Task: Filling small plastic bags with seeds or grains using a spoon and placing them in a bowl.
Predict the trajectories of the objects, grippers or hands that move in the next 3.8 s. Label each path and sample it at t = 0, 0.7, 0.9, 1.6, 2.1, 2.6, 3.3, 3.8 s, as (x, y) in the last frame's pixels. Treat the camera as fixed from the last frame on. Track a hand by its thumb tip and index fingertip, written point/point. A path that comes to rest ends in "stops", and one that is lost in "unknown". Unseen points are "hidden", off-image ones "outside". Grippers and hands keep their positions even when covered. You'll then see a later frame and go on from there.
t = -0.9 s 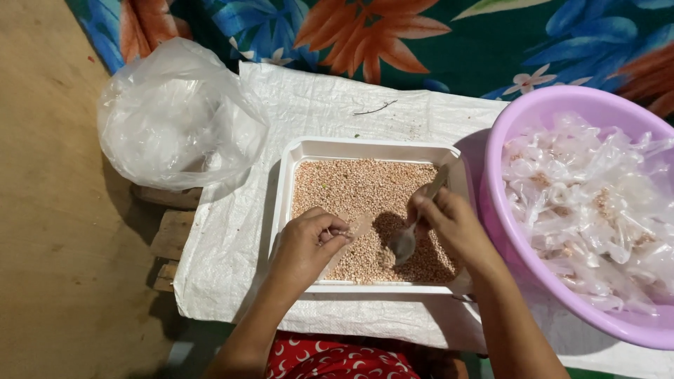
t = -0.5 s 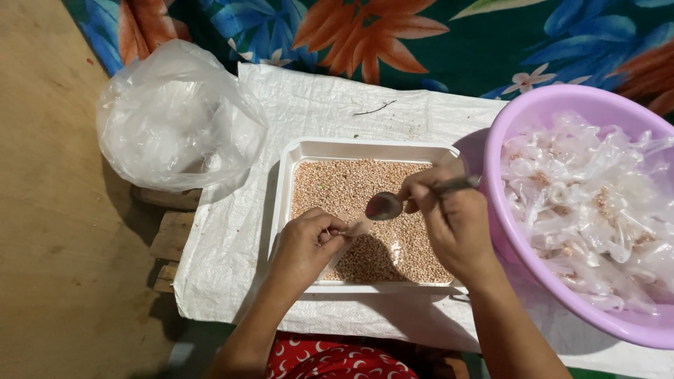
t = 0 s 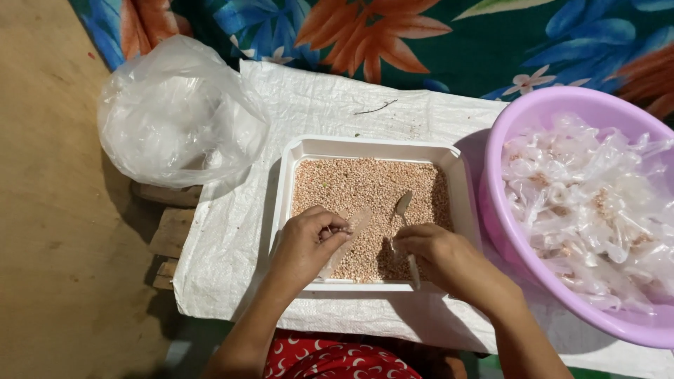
small narrow clear plastic bag: (347, 238) (347, 237) (352, 233) (367, 165) (380, 176) (389, 191) (368, 220) (408, 204)
left hand: (344, 238)/(347, 229) (342, 238)/(346, 229) (343, 240)/(346, 232) (332, 229)/(337, 214) (335, 226)/(338, 216) (337, 227)/(339, 217) (339, 227)/(340, 215) (391, 222)/(397, 229)
right hand: (414, 252)/(395, 249) (366, 220)/(367, 209) (369, 218)/(367, 214) (407, 152)/(410, 152) (446, 157)/(448, 154) (451, 164)/(452, 162) (432, 182)/(428, 181) (462, 161)/(462, 168)

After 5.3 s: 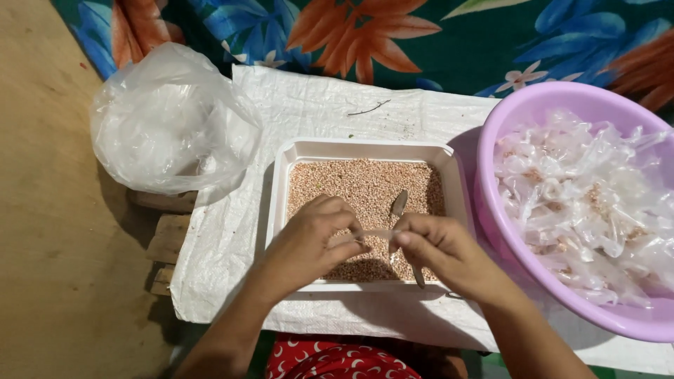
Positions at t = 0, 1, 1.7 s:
small narrow clear plastic bag: (373, 234) (368, 253) (354, 215)
left hand: (364, 246)/(358, 236) (374, 258)/(370, 243) (353, 211)/(351, 211)
right hand: (401, 235)/(397, 255) (391, 251)/(381, 263) (363, 259)/(361, 236)

